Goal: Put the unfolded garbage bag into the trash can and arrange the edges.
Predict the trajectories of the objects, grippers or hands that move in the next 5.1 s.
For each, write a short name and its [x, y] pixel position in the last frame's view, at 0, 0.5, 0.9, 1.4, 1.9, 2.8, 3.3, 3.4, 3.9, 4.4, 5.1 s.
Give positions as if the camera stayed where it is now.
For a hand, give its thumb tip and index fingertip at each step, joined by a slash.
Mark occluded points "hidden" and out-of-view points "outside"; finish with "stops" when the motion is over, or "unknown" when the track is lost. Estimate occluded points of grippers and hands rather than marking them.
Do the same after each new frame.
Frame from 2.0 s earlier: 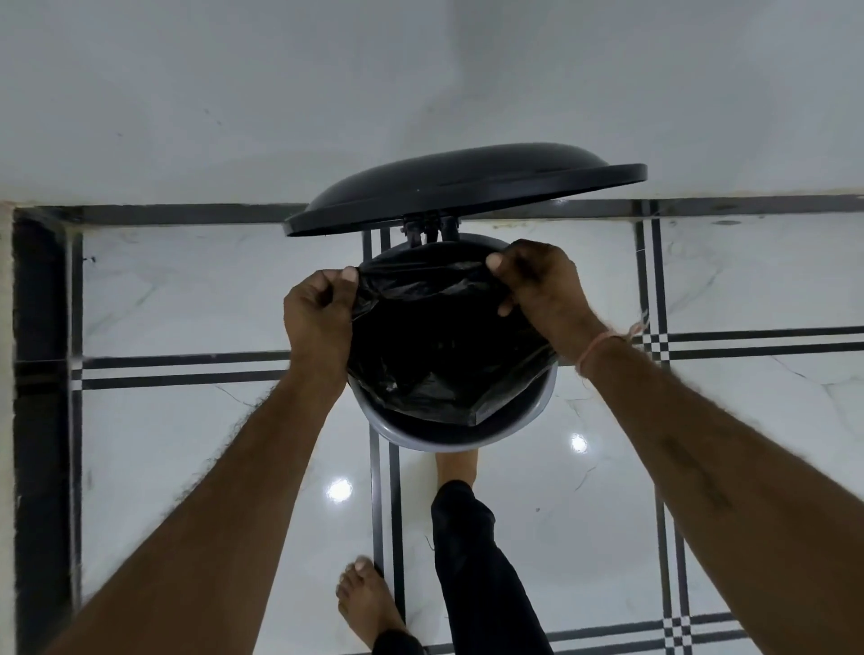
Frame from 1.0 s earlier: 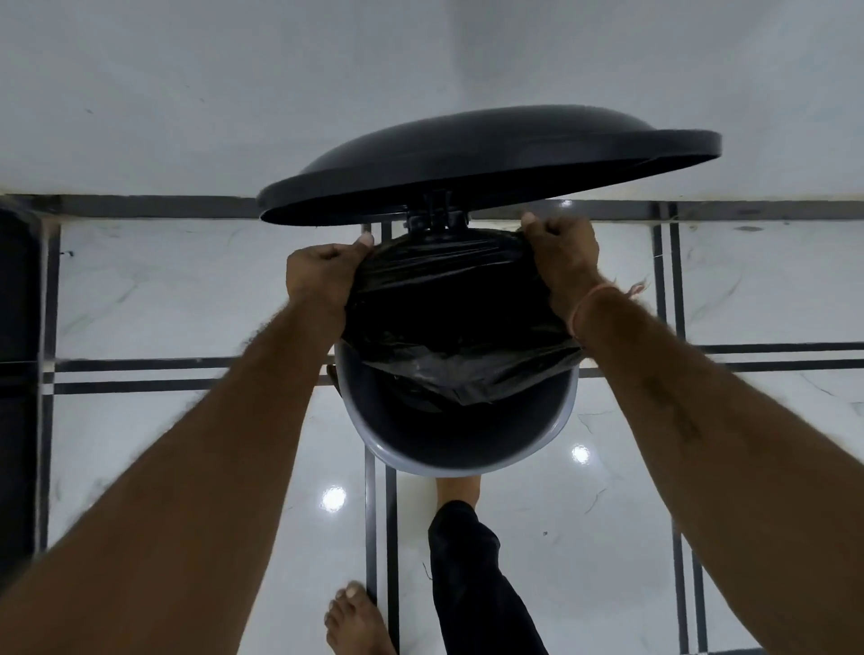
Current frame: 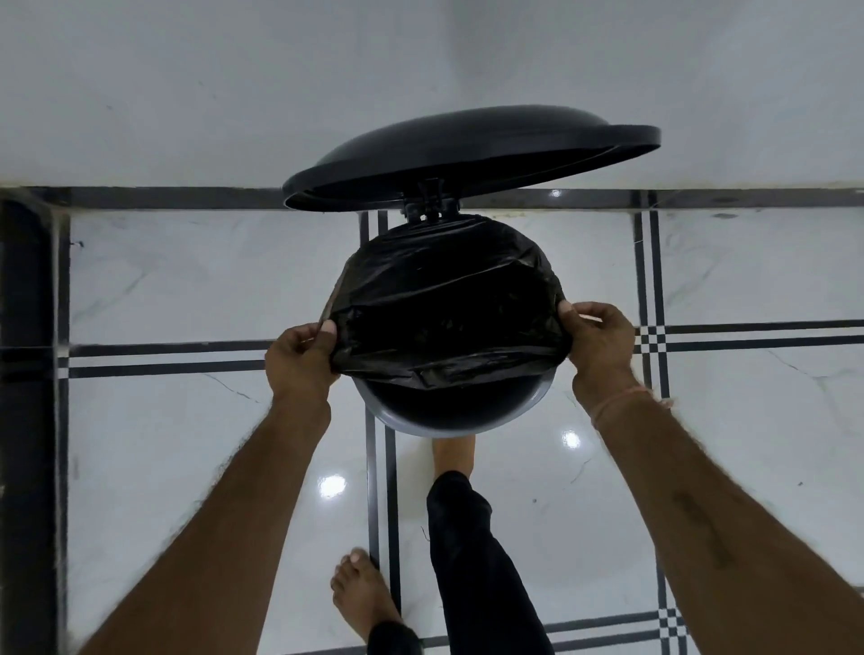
black garbage bag: [445, 304] [448, 318] stops
left hand: [330, 323]/[330, 328] [348, 369]/[351, 363] [351, 389]/[353, 383] [355, 390]/[359, 389] [356, 394]/[358, 391] [342, 355]/[350, 357] [342, 358]/[350, 362] [331, 347]/[336, 355] [352, 257]/[352, 283] [376, 230]/[375, 251] [361, 256]/[368, 281]
right hand: [560, 305]/[570, 313] [560, 360]/[560, 372] [517, 386]/[516, 381] [502, 421]/[495, 433] [513, 414]/[451, 434] [583, 378]/[547, 368] [562, 326]/[551, 336] [566, 326]/[558, 330] [520, 232]/[518, 257] [489, 213]/[492, 230] [521, 257]/[522, 268]

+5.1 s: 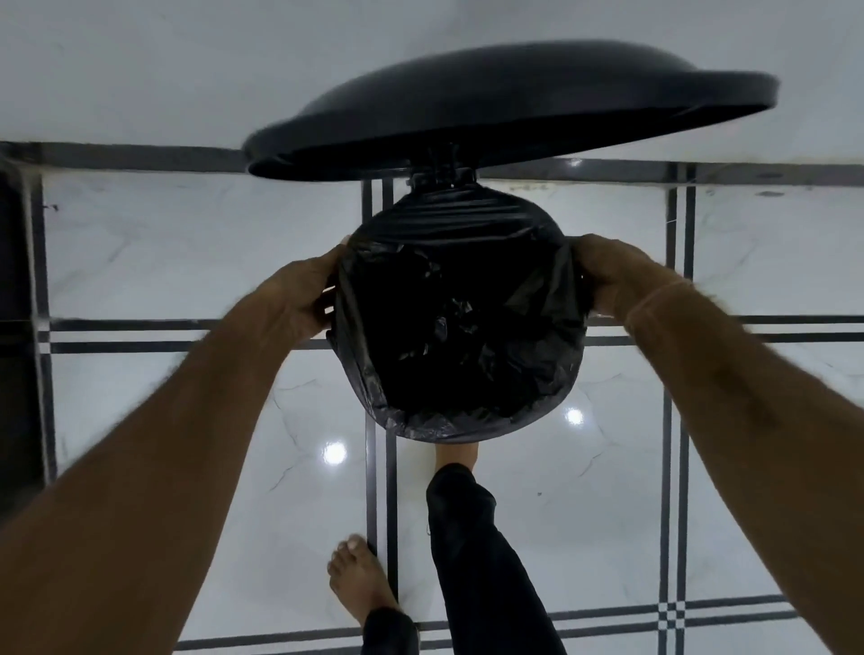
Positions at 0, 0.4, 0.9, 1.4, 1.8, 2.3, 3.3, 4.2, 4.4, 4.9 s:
left hand: [361, 236]/[369, 265] [339, 258]/[360, 282] [335, 340]/[355, 345] [360, 395]/[389, 390] [408, 420]/[428, 417] [374, 405]/[403, 403] [346, 364]/[369, 369] [345, 360]/[368, 366] stops
right hand: [545, 240]/[546, 254] [562, 243]/[551, 276] [581, 329]/[560, 339] [569, 379]/[536, 377] [525, 414]/[491, 414] [555, 396]/[525, 394] [423, 280]/[422, 255] [461, 308]/[489, 275] [457, 295]/[482, 278] [402, 380]/[404, 382]

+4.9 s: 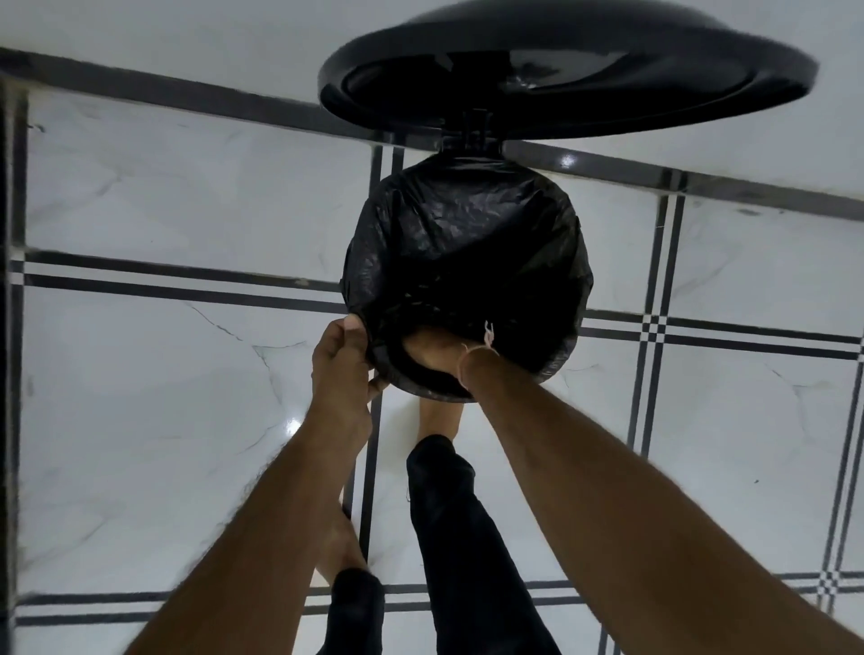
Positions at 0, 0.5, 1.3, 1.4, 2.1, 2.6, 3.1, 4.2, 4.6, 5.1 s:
left hand: [352, 315]/[375, 317] [354, 311]/[379, 318] [371, 197]/[361, 196] [422, 162]/[421, 165] [381, 150]/[387, 209] [353, 174]/[366, 228] [349, 246]/[384, 257] [364, 327]/[387, 329] stops
right hand: [402, 343]/[402, 347] [412, 243]/[421, 208] [541, 200]/[550, 176] [536, 171]/[525, 166] [569, 175]/[562, 223] [585, 196]/[561, 242] [601, 242]/[557, 269] [584, 336]/[585, 337] [406, 224]/[378, 257] [418, 345]/[417, 354]

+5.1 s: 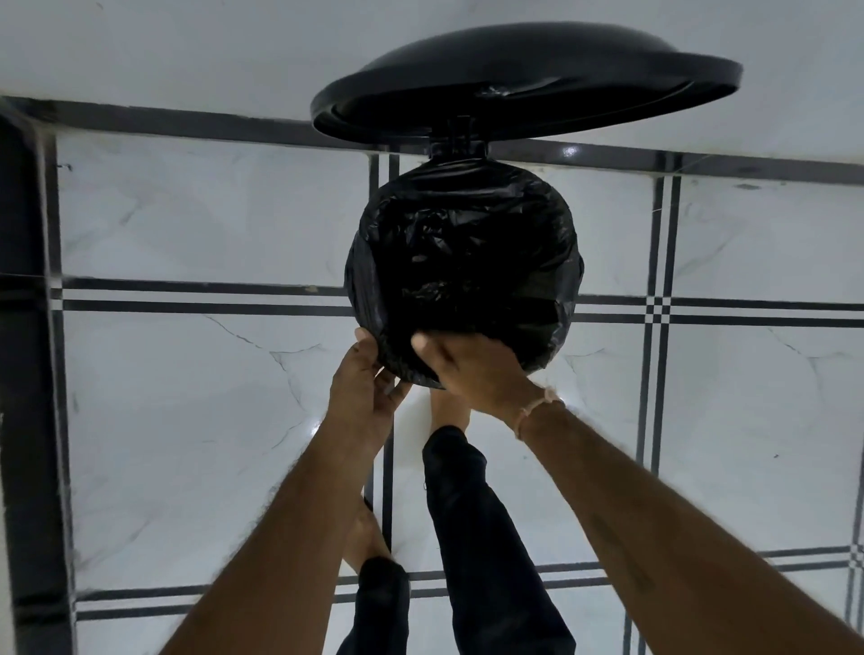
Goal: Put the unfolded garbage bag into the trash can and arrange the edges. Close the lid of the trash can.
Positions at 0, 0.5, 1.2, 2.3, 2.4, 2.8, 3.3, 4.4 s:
black garbage bag: [464, 271] [460, 274] [465, 274] [460, 274] [460, 275] [458, 275] [458, 273] [473, 398]
round black trash can lid: [525, 82] [525, 82] [525, 82] [525, 82] [525, 82] [525, 82] [525, 82] [485, 270]
left hand: [366, 325]/[392, 330] [369, 325]/[392, 330] [364, 326]/[386, 324] [369, 326]/[392, 326] [369, 327]/[392, 327] [369, 328]/[391, 326] [359, 326]/[385, 331] [432, 283]/[387, 253]
right hand: [418, 338]/[420, 347] [486, 344]/[500, 345] [550, 311]/[576, 277] [542, 244]/[552, 245] [542, 230]/[552, 237] [547, 231]/[569, 229] [562, 314]/[539, 319] [577, 281]/[585, 267]

